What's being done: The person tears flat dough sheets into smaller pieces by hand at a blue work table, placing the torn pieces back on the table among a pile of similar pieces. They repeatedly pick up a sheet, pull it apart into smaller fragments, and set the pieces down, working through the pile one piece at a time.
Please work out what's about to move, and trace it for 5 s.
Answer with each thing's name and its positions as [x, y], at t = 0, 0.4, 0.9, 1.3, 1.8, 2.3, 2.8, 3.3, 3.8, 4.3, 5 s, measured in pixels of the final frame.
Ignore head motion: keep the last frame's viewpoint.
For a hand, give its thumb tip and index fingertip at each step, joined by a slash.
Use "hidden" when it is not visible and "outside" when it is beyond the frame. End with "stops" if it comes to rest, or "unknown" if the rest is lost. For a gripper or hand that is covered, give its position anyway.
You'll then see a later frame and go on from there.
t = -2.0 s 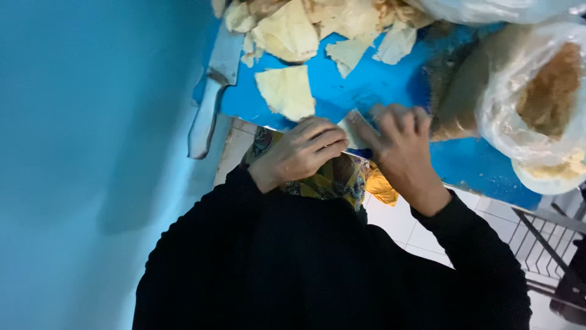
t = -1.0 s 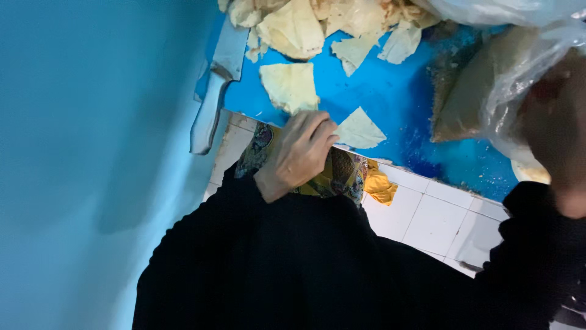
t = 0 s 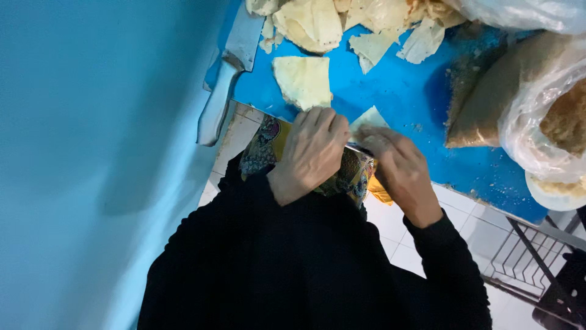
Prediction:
triangular dough wrapper: hidden hidden hidden hidden hidden hidden hidden hidden hidden [384, 87] [371, 142]
left hand: [346, 133]/[339, 130] [354, 145]/[352, 142] [348, 153]/[361, 140] [356, 139]/[362, 133] [365, 135]/[370, 123] [358, 139]/[363, 128] [355, 146]/[357, 131] [331, 120]/[334, 85] [286, 103]/[289, 78] [304, 103]/[298, 71] [348, 159]/[355, 149]
right hand: [375, 148]/[371, 137] [395, 143]/[404, 127] [388, 143]/[394, 124] [375, 141]/[382, 118] [381, 137]/[399, 106] [380, 139]/[393, 114] [383, 147]/[386, 131] [378, 126]/[400, 83] [319, 123]/[343, 74] [405, 122]/[405, 94] [405, 139]/[378, 114]

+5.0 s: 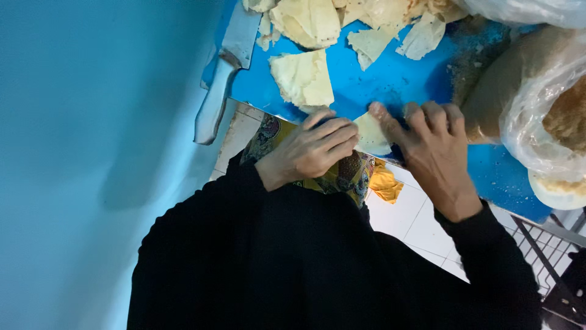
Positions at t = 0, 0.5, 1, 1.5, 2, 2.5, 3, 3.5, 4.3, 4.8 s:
triangular dough wrapper: [371, 134] [374, 128] [370, 130] [370, 130] [370, 130] [376, 128] [375, 119] [377, 112] [377, 124] [383, 108]
left hand: [348, 149]/[355, 139] [349, 144]/[357, 133] [350, 152]/[356, 138] [346, 137]/[338, 124] [349, 134]/[341, 126] [355, 153]/[367, 139] [360, 134]/[364, 129] [363, 129]/[366, 122] [362, 124]/[364, 117] [380, 125]/[380, 73]
right hand: [403, 129]/[377, 105] [406, 118]/[393, 92] [540, 110]/[559, 93] [551, 92]/[555, 85] [392, 146]/[382, 131] [393, 136]/[409, 114] [380, 137]/[385, 111] [386, 136]/[384, 113] [387, 126]/[402, 89] [416, 118]/[416, 73]

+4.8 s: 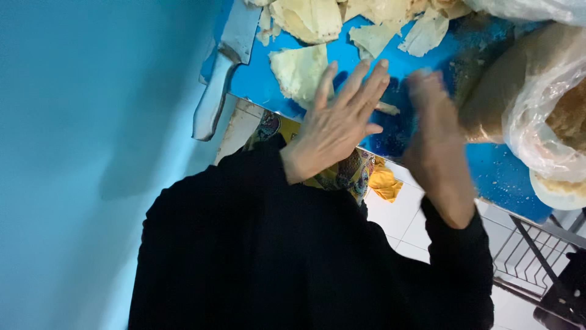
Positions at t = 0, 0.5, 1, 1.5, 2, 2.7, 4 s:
torn dough scrap: hidden hidden [349, 68] [409, 39] stops
left hand: [381, 125]/[383, 74] [282, 94]/[293, 64] [302, 87]/[297, 56] [304, 91]/[297, 62] [303, 92]/[293, 57] [312, 105]/[309, 78] [323, 142]/[338, 141]
right hand: [417, 120]/[418, 76] [498, 72]/[578, 10] [363, 64]/[377, 13] [342, 80]/[342, 39] [317, 85]/[317, 34] [375, 133]/[374, 102] [379, 140]/[352, 118]

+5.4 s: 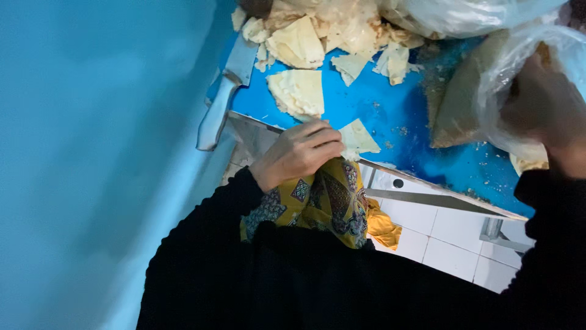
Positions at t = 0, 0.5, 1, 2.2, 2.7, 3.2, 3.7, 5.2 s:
triangular dough wrapper: [358, 140] [358, 140] [352, 130] [351, 128] [352, 133] [351, 130] [351, 126] hidden
left hand: [335, 155]/[340, 146] [330, 147]/[340, 143] [332, 147]/[338, 140] [339, 140]/[346, 134] [340, 141]/[344, 134] [334, 146]/[338, 141] [339, 144]/[344, 135] [288, 114]/[292, 101]
right hand: [490, 100]/[505, 69] [437, 126]/[439, 120] [367, 150]/[365, 131] [354, 141]/[369, 88] [357, 152]/[364, 108] [357, 149]/[360, 113] [359, 140]/[358, 106] [306, 92]/[300, 45]

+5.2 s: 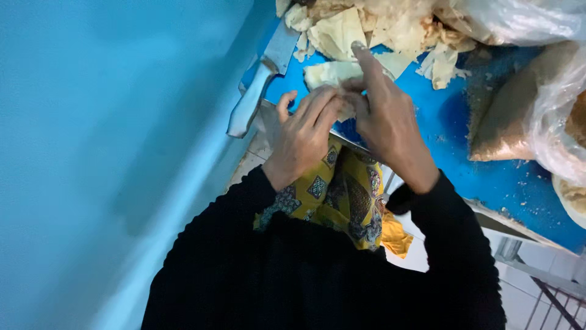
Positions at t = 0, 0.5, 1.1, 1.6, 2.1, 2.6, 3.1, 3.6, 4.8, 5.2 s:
crumpled dough scrap: [348, 92] [345, 93] [439, 86] [448, 68] [448, 68] [448, 68] [448, 68] [448, 68] hidden hidden
ragged layered dough wrapper: hidden hidden [353, 107] [355, 107] [383, 137] [379, 130] [401, 140] [398, 142] [367, 131] [376, 136]
left hand: [331, 115]/[338, 102] [324, 120]/[339, 107] [330, 117]/[342, 101] [348, 115]/[349, 88] [383, 122]/[381, 118] [370, 110]/[374, 124] [390, 140]/[395, 120] [388, 140]/[392, 131] [364, 125]/[368, 111] [365, 129]/[365, 112]
right hand: [356, 95]/[360, 45] [355, 90]/[358, 55] [466, 86]/[474, 43] [366, 110]/[375, 59] [402, 128]/[414, 69] [416, 116]/[461, 72] [415, 143]/[436, 102] [402, 151]/[429, 111] [459, 71]/[479, 47] [393, 136]/[404, 99]

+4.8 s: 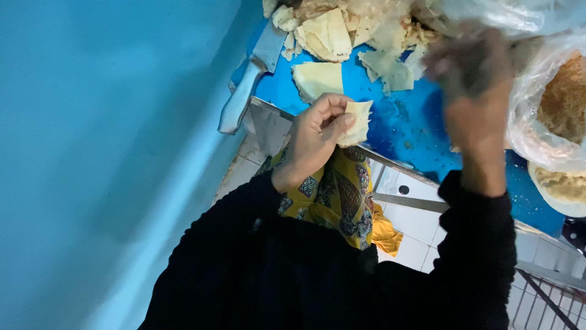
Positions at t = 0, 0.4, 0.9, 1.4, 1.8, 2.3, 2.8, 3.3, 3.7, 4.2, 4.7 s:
ragged layered dough wrapper: [354, 123] [363, 127] [367, 135] [362, 141] [383, 80] [405, 105] [392, 124] [393, 114] [382, 126] stops
left hand: [352, 117]/[354, 103] [352, 120]/[352, 104] [361, 129]/[362, 127] [359, 131]/[358, 126] [374, 60]/[374, 48] [397, 96]/[404, 93] [390, 118]/[392, 111] [393, 113]/[394, 107] [365, 122]/[366, 102] [359, 155]/[369, 137] [364, 153]/[375, 137]
right hand: [436, 63]/[452, 39] [379, 126]/[387, 91] [386, 134]/[402, 106] [409, 114]/[429, 84] [427, 71]/[440, 43] [432, 96]/[456, 62] [405, 122]/[431, 82] [421, 120]/[441, 82] [404, 128]/[428, 93] [552, 212]/[558, 189] [542, 205]/[539, 177]

